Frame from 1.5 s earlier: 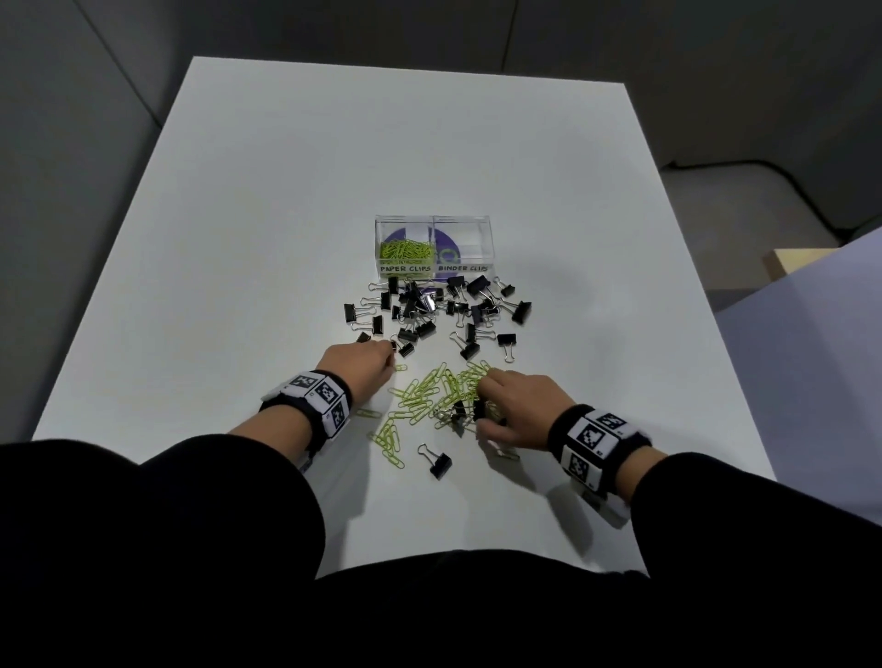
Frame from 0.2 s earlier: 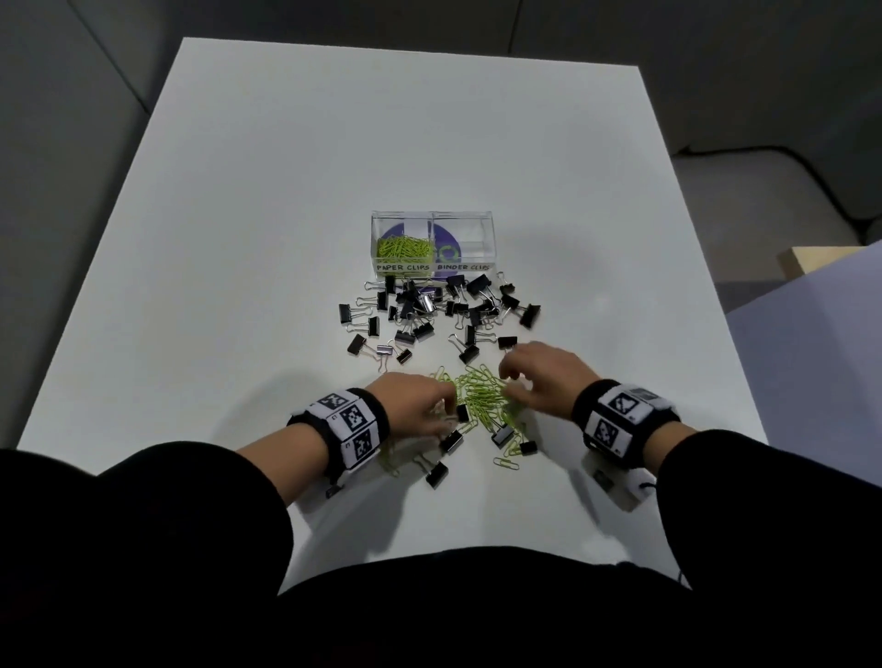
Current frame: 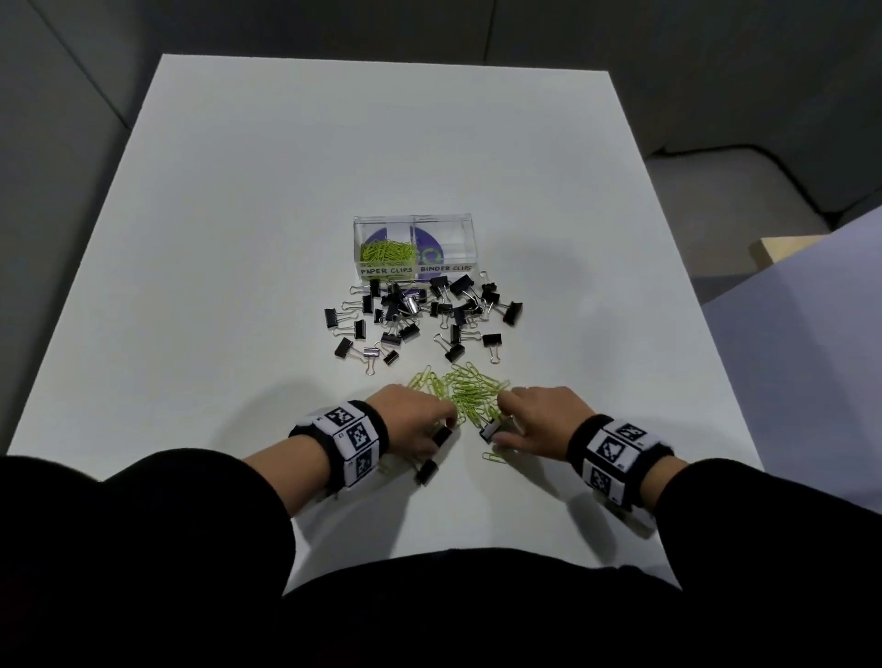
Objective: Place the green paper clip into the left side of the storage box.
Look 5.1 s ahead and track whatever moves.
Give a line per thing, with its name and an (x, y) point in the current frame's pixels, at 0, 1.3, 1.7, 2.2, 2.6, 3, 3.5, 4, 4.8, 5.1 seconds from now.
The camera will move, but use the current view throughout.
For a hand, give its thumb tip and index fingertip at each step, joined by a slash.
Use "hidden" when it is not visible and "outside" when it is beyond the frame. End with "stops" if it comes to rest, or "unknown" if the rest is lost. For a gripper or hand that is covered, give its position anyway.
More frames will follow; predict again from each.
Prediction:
black binder clip: (427, 471) (427, 471) (427, 471) (427, 471) (427, 471) (427, 471) (427, 471) (430, 466) (381, 312) hidden
black binder clip: (489, 430) (489, 430) (489, 430) (489, 430) (489, 430) (489, 430) (486, 420) (482, 396) hidden hidden
small black binder clip: (449, 411) (449, 411) (449, 411) (449, 411) (449, 411) (449, 411) (449, 411) (449, 411) (449, 400) (467, 322)
black binder clip: (441, 435) (388, 309) hidden hidden hidden hidden hidden hidden hidden hidden
small black binder clip: (506, 422) (461, 317) (448, 325) (438, 325) (468, 296) hidden hidden hidden hidden hidden
left hand: (441, 441)/(454, 414) (400, 319)/(395, 294) (433, 340)/(426, 332) (435, 330)/(424, 328) (393, 328)/(387, 339) (402, 349)/(396, 366) (421, 396)/(418, 405) (434, 479)/(440, 450) (383, 309)/(373, 318) (344, 379)/(341, 386)
right hand: (490, 434)/(506, 408) (462, 323)/(461, 321) (451, 319)/(443, 321) (434, 317)/(440, 320) (464, 300)/(465, 302) (466, 372)/(477, 364) (470, 433)/(488, 422) (486, 404)/(478, 401) (436, 409)/(446, 393) (454, 326)/(464, 319)

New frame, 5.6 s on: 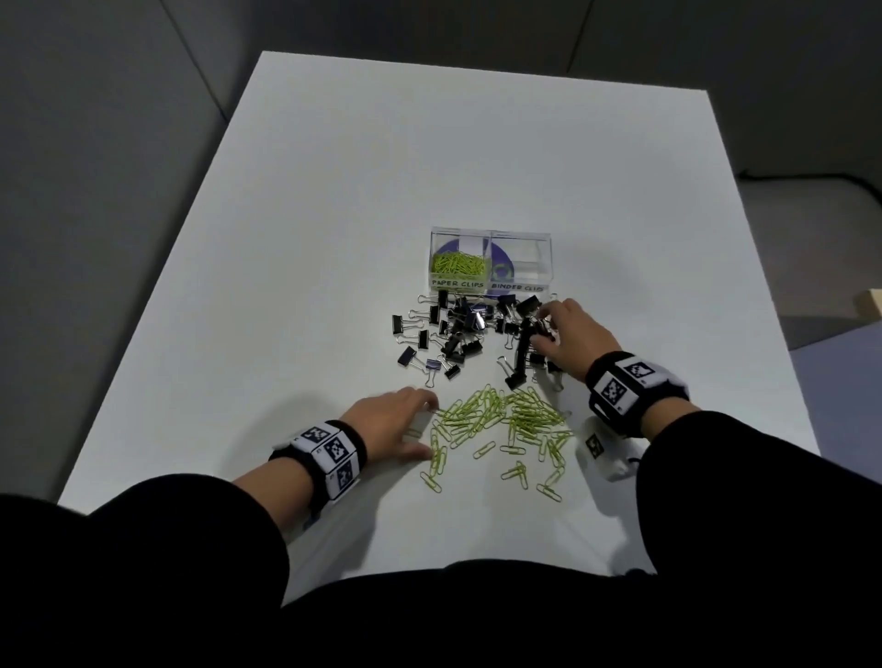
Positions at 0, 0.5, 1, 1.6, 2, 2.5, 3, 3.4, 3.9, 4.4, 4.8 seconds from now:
bunch of green paper clips: (496, 417) (496, 417) (492, 433) (489, 438) (489, 434) (486, 428) (480, 427) (481, 424) (529, 412) (529, 318) (470, 230)
bunch of green paper clips: hidden hidden hidden hidden hidden hidden hidden (463, 420) (459, 401) (448, 322) (433, 240)
left hand: (439, 453)/(439, 402) (422, 450)/(417, 422) (469, 426)/(460, 384) (439, 484)/(429, 441) (469, 459)/(457, 403) (475, 434)/(464, 411) (465, 429)/(463, 409) (449, 425)/(475, 398) (452, 394)/(462, 386) (447, 309)/(442, 319) (426, 227)/(421, 240)
right hand: (529, 334)/(538, 313) (566, 467)/(562, 413) (527, 406)/(526, 383) (548, 507)/(561, 484) (509, 466)/(524, 407) (493, 463)/(503, 412) (494, 444)/(498, 411) (500, 423)/(501, 414) (528, 415)/(523, 404) (531, 328)/(524, 318) (472, 238)/(469, 230)

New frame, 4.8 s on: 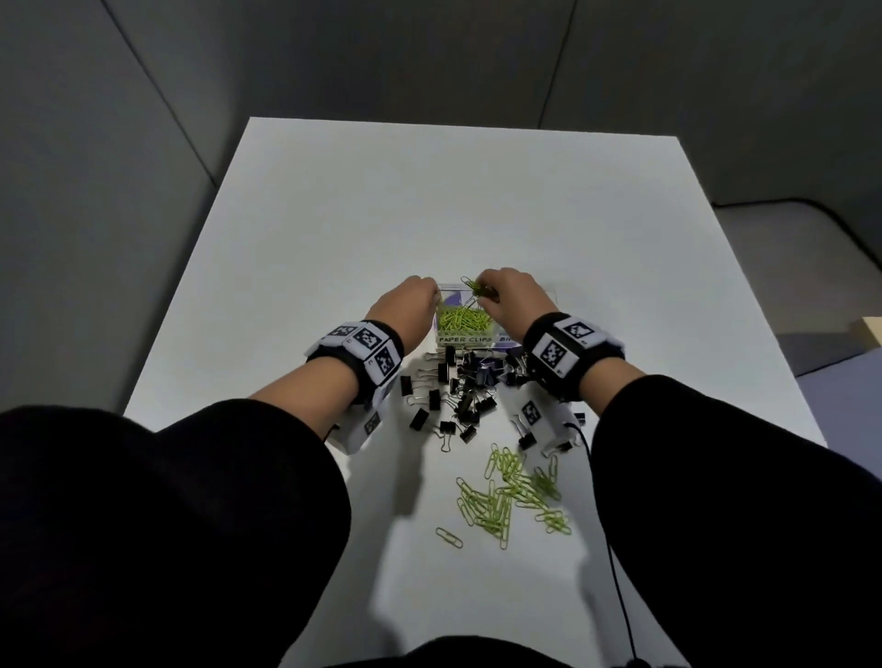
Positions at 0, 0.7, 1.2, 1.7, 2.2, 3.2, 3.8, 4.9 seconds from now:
bunch of green paper clips: (478, 288) (479, 322) (479, 322) hidden hidden hidden hidden hidden
bunch of green paper clips: (440, 299) (479, 315) hidden hidden hidden hidden hidden hidden
bunch of green paper clips: (509, 493) (509, 493) (514, 490) (517, 493) (506, 501) (502, 496) (502, 492) (542, 447)
left hand: (433, 287)/(427, 299) (481, 317)/(488, 298) (493, 530)/(505, 461) (506, 513)/(512, 448) (481, 543)/(488, 465) (498, 517)/(489, 465) (490, 515)/(490, 472) (476, 454)/(482, 450)
right hand: (480, 295)/(475, 285) (518, 372)/(514, 375) (547, 539)/(536, 471) (533, 479)/(524, 455) (540, 547)/(524, 467) (512, 534)/(507, 468) (515, 499)/(515, 477) (552, 458)/(542, 451)

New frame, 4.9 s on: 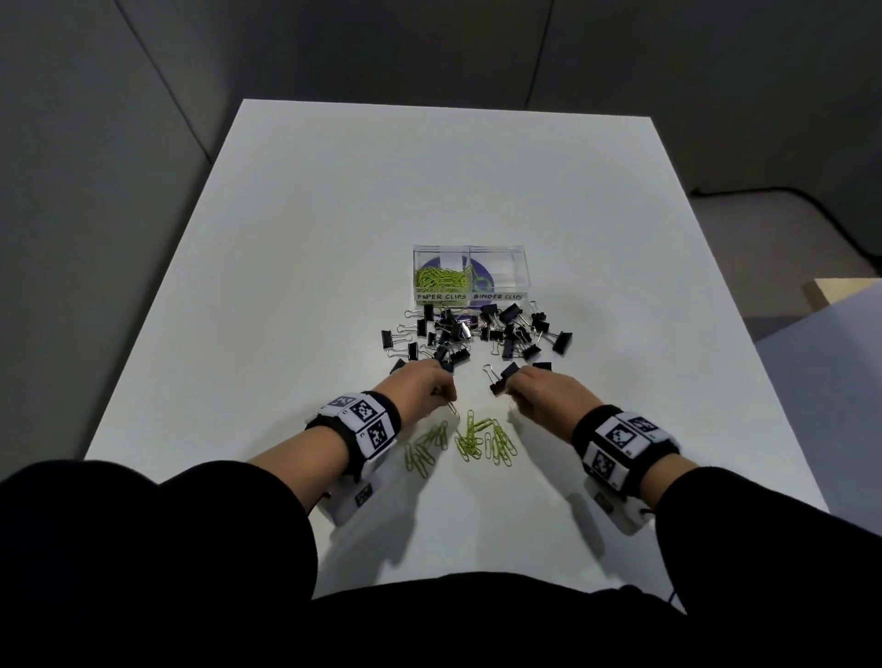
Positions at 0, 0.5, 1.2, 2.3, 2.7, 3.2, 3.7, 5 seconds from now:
bunch of green paper clips: (510, 390) (497, 268) (444, 276) (444, 276) hidden hidden hidden hidden
bunch of green paper clips: (475, 441) (475, 441) (475, 441) (475, 441) (467, 434) (470, 427) stops
left hand: (448, 394)/(454, 392) (436, 308)/(442, 306) (438, 254)/(443, 250) (427, 462)/(435, 417) (443, 454)/(437, 406) (456, 439)/(456, 414) (439, 421)/(460, 417) (470, 435)/(453, 406)
right hand: (516, 397)/(509, 392) (492, 271)/(491, 273) (468, 253)/(476, 253) (500, 448)/(489, 405) (482, 444)/(513, 423) (482, 431)/(491, 415) (493, 414)/(491, 410) (468, 432)/(472, 403)

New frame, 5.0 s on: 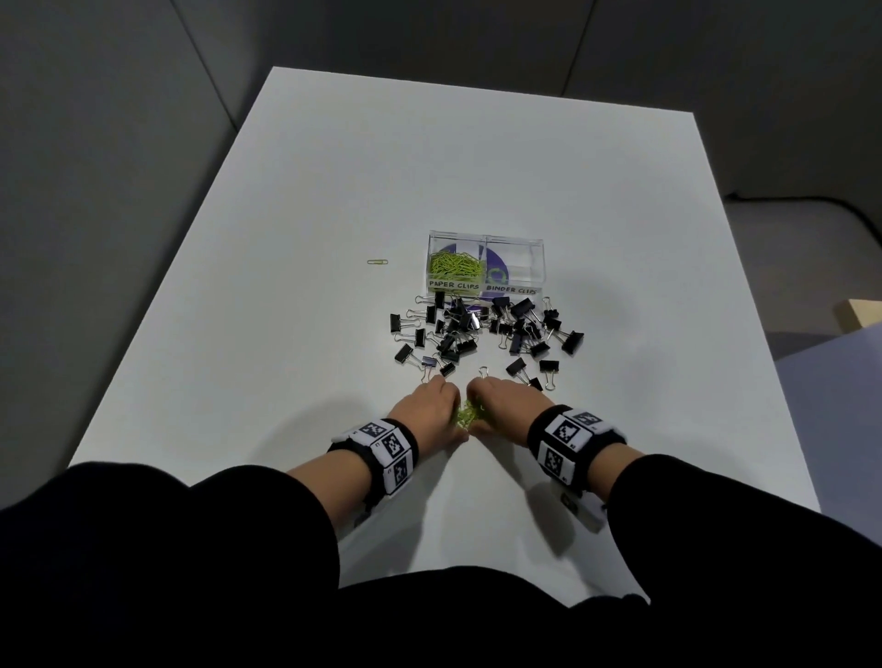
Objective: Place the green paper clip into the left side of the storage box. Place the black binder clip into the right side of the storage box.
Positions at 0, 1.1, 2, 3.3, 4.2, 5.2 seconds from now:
bunch of green paper clips: (467, 413) (515, 357) (462, 251) (456, 264) hidden hidden
green paper clip: hidden (465, 429) (465, 429) (465, 429) (505, 426) (459, 235)
few green paper clips: hidden (500, 419) (500, 419) (496, 426) hidden (469, 241)
left hand: (469, 427)/(455, 396) (440, 361)/(447, 362) (461, 238)/(464, 241) (420, 364)/(447, 348) (498, 425)/(509, 416) (456, 227)/(456, 231)
right hand: (467, 424)/(474, 395) (509, 361)/(524, 371) (472, 239)/(471, 236) (494, 414)/(498, 408) (531, 421)/(538, 429) (475, 245)/(461, 231)

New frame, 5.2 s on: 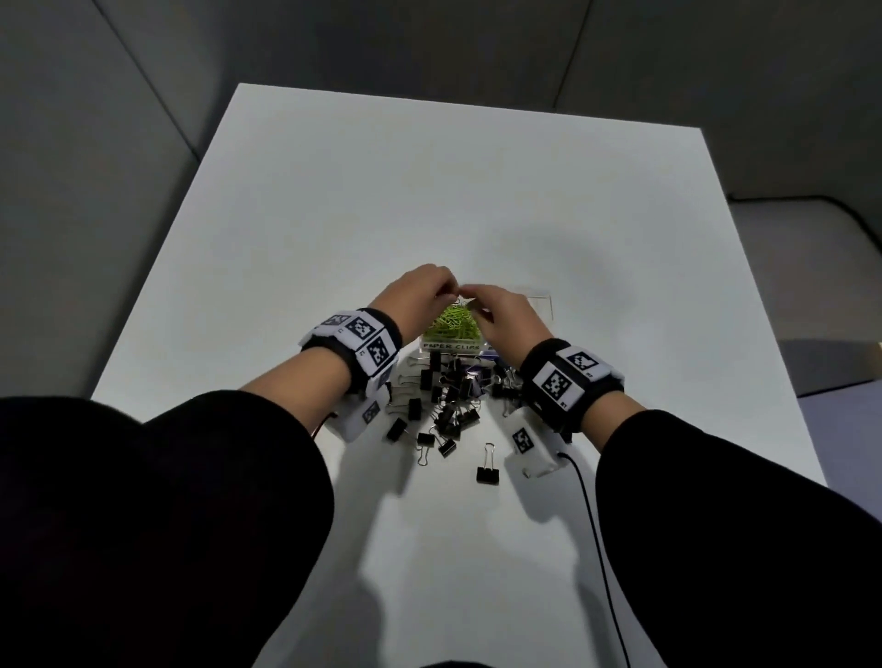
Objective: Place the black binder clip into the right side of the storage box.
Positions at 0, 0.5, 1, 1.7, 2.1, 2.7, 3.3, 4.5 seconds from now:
bunch of black binder clips: hidden hidden (540, 435) (514, 431) (515, 428) (561, 418) (500, 308) (516, 326)
bunch of black binder clips: hidden hidden (426, 416) (442, 423) (450, 425) (427, 425) (472, 287) (500, 327)
left hand: (453, 288)/(452, 289) (394, 349)/(388, 328) (442, 452)/(417, 383) (456, 466)/(430, 411) (446, 454)/(440, 435) (426, 431)/(437, 425) (483, 289)/(492, 289) (450, 447)/(465, 379)
right hand: (474, 307)/(458, 288) (554, 374)/(579, 347) (518, 470)/(551, 394) (498, 473)/(518, 400) (504, 449)/(518, 419) (555, 424)/(547, 415) (514, 323)/(508, 297) (489, 457)/(493, 372)

